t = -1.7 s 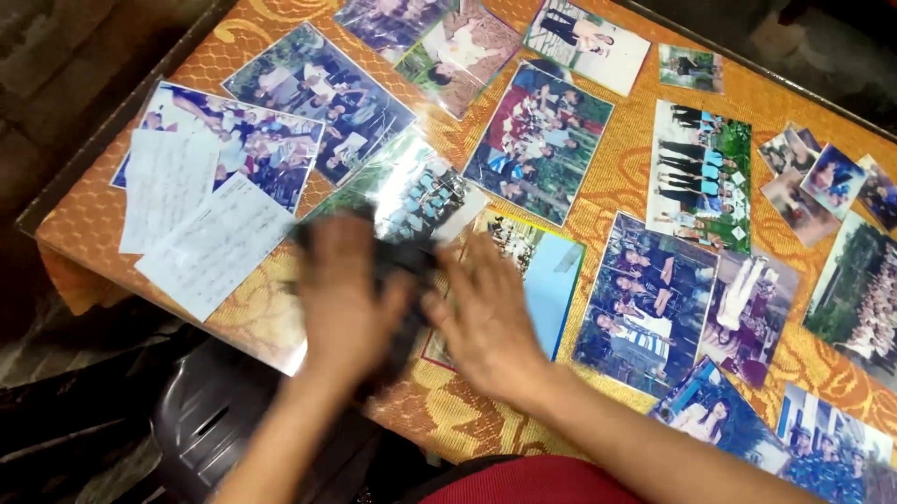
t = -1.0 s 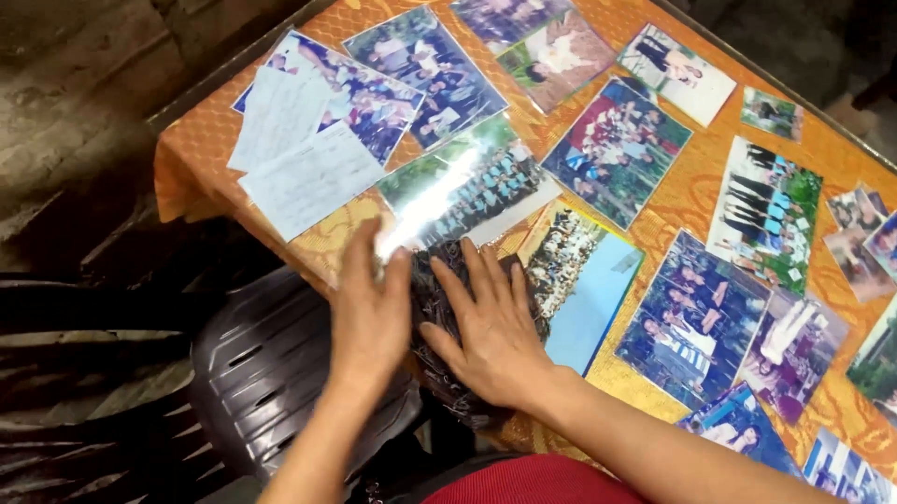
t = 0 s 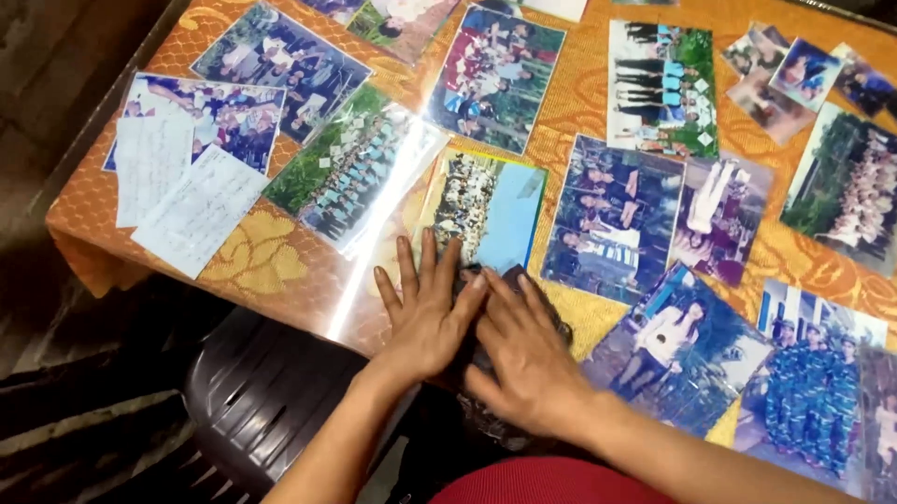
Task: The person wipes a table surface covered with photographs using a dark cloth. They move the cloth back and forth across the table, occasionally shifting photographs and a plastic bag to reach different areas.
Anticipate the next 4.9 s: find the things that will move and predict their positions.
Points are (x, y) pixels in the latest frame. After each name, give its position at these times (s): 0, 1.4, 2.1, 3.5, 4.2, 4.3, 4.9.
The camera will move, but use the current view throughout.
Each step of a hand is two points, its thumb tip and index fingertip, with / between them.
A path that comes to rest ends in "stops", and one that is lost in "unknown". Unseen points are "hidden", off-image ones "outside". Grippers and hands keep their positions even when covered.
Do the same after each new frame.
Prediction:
dark cloth: (512, 343) (594, 322) (630, 180) (785, 292) outside outside (816, 285)
left hand: (479, 283)/(455, 239) (503, 282)/(448, 230) (524, 298)/(449, 225) (523, 329)/(451, 230) (694, 410)/(651, 297) (703, 415)/(653, 299) (726, 410)/(671, 290)
right hand: (470, 367)/(463, 295) (567, 324)/(594, 257) (616, 172)/(658, 134) (780, 290)/(811, 256) outside (885, 455)/outside (785, 280)/(831, 247)

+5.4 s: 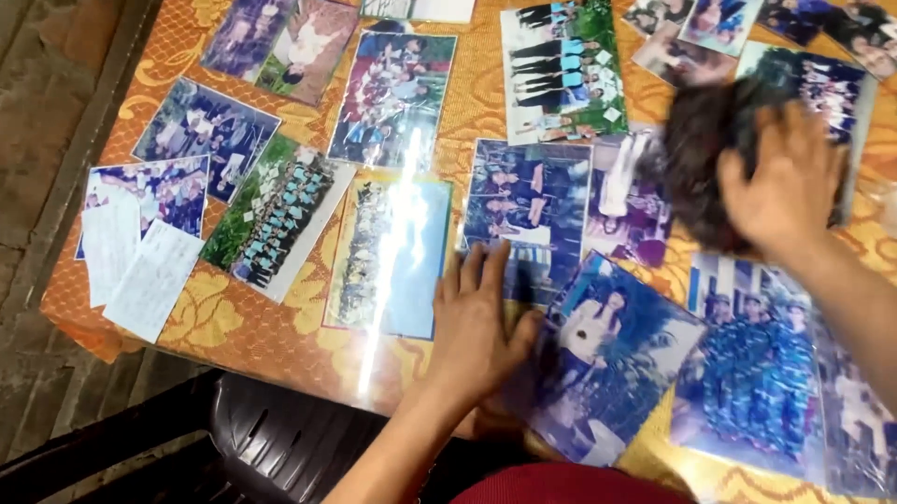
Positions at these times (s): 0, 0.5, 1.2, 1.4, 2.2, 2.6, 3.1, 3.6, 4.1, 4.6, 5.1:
dark cloth: (729, 157) (489, 153) (601, 296) (749, 183) outside outside outside (820, 245) (777, 213) outside outside
clear plastic bag with white contents: (889, 189) (889, 189) (889, 189) (889, 189) (889, 189) (889, 189) (756, 214) (462, 101) (448, 88) stops
left hand: (538, 317)/(505, 241) (541, 296)/(488, 216) (529, 302)/(480, 226) (530, 296)/(476, 222) (716, 364)/(736, 258) outside (669, 169)/(692, 154) (579, 156)/(548, 100) (746, 326)/(723, 218) (724, 318)/(716, 216) (851, 418)/(870, 287)
right hand: (721, 158)/(755, 117) (477, 166)/(469, 114) (601, 298)/(603, 236) (735, 179)/(766, 138) outside outside outside (813, 266)/(831, 201) (758, 244)/(781, 176) outside outside

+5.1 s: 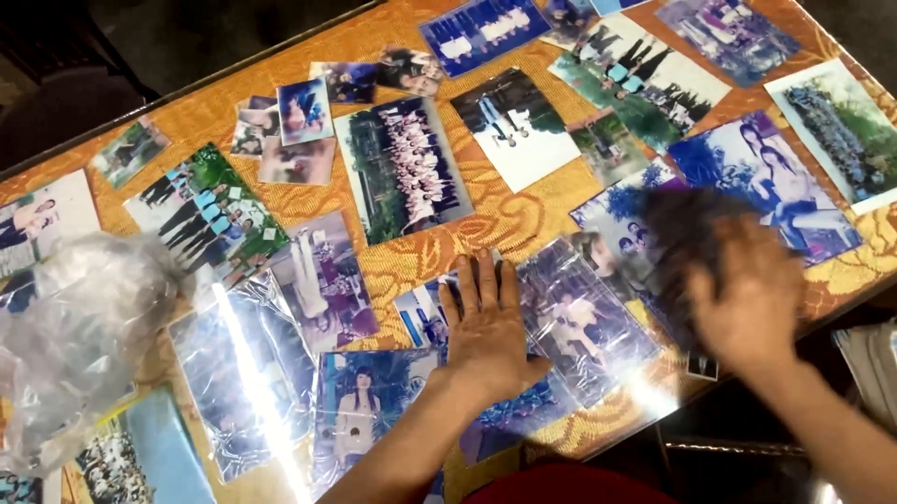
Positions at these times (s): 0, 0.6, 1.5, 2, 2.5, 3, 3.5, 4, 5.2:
dark cloth: (701, 266) (737, 188) (653, 149) (421, 291) (377, 260) (493, 171) (266, 197) (484, 231) (373, 234)
left hand: (549, 362)/(503, 262) (560, 376)/(516, 265) (566, 383)/(522, 268) (447, 303)/(382, 250) (432, 249)/(420, 216) (548, 206)/(526, 147) (318, 205)/(286, 167) (522, 258)/(498, 203) (451, 247)/(386, 205)
right hand: (692, 268)/(712, 233) (724, 194)/(754, 152) (630, 170)/(657, 125) (438, 250)/(432, 222) (547, 221)/(550, 188) (558, 201)/(577, 156) (549, 205)/(566, 166) (555, 207)/(573, 168) (623, 229)/(622, 205)

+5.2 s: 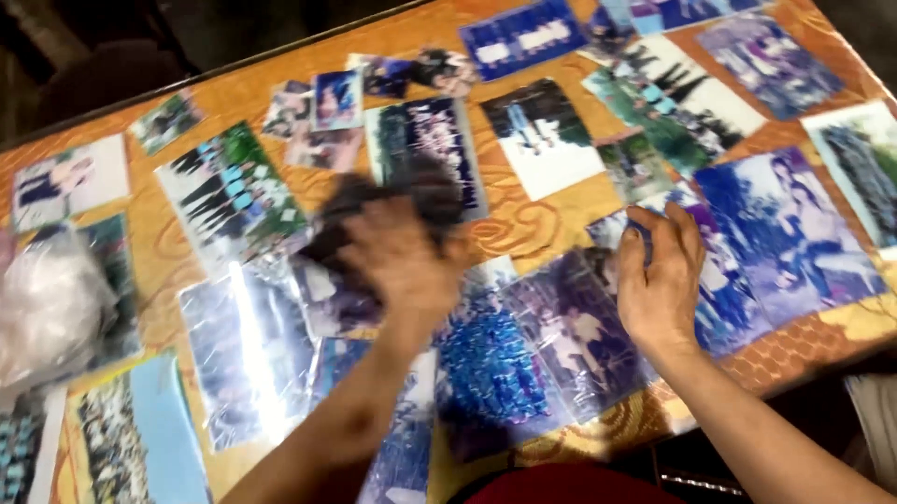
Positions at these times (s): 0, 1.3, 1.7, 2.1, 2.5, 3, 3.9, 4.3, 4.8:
dark cloth: (381, 227) hidden (441, 373) (736, 222) (421, 348) (706, 210) (437, 355) (285, 437) (390, 358)
left hand: (458, 246)/(396, 199) (403, 357)/(352, 322) (411, 336)/(350, 310) (414, 351)/(335, 319) (435, 334)/(368, 311) (432, 367)/(337, 318) (337, 453)/(298, 376) (263, 449)/(227, 384) (239, 444)/(199, 393)

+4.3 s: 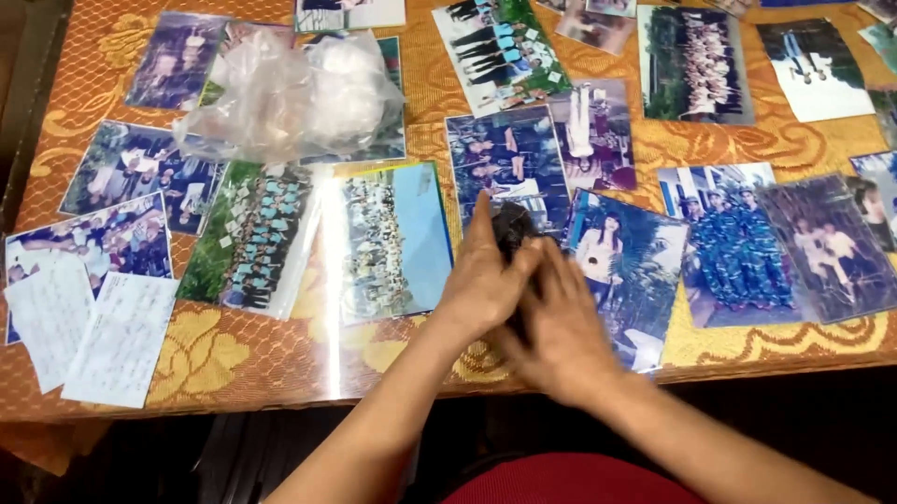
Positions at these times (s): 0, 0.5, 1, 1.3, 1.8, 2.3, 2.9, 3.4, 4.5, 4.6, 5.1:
dark cloth: (516, 259) (611, 224) (750, 87) (553, 47) (643, 82) (458, 232) (379, 274) (217, 264) (470, 310) (431, 302) (430, 228)
left hand: (539, 244)/(480, 195) (505, 239)/(458, 194) (521, 176)/(474, 143) (519, 158)/(467, 129) (515, 164)/(463, 138) (455, 193)/(397, 170) (420, 281)/(367, 248) (232, 257)/(182, 244) (511, 362)/(488, 287) (437, 338)/(428, 272) (452, 261)/(410, 215)
right hand: (495, 327)/(510, 275) (582, 258)/(610, 215) (722, 114)/(756, 90) (535, 88)/(555, 38) (651, 107)/(648, 80) (474, 274)/(443, 207) (425, 278)/(402, 233) (506, 250)/(483, 225) (525, 258)/(492, 239) (519, 259)/(492, 239) (561, 243)/(543, 218)

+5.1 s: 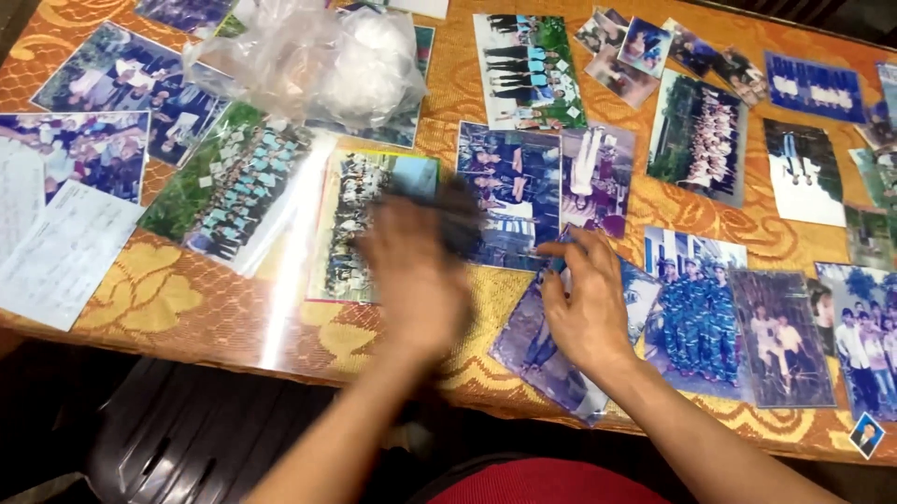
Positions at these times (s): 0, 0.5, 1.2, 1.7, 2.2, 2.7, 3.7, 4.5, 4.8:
dark cloth: (432, 231) (450, 171) (488, 31) (663, 189) (711, 149) (613, 213) (733, 262) (715, 320) (536, 300)
left hand: (444, 269)/(416, 213) (489, 206)/(456, 149) (524, 46)/(494, 1) (593, 88)/(596, 53) (577, 108)/(531, 70) (596, 105)/(529, 70) (564, 132)/(517, 104) (526, 193)/(486, 158) (526, 198)/(484, 162)
right hand: (553, 278)/(542, 250) (612, 254)/(609, 226) (687, 205)/(683, 180) (635, 141)/(644, 115) (682, 113)/(672, 91) (557, 198)/(555, 155) (712, 224)/(726, 200) (682, 301)/(732, 283) (529, 324)/(545, 276)

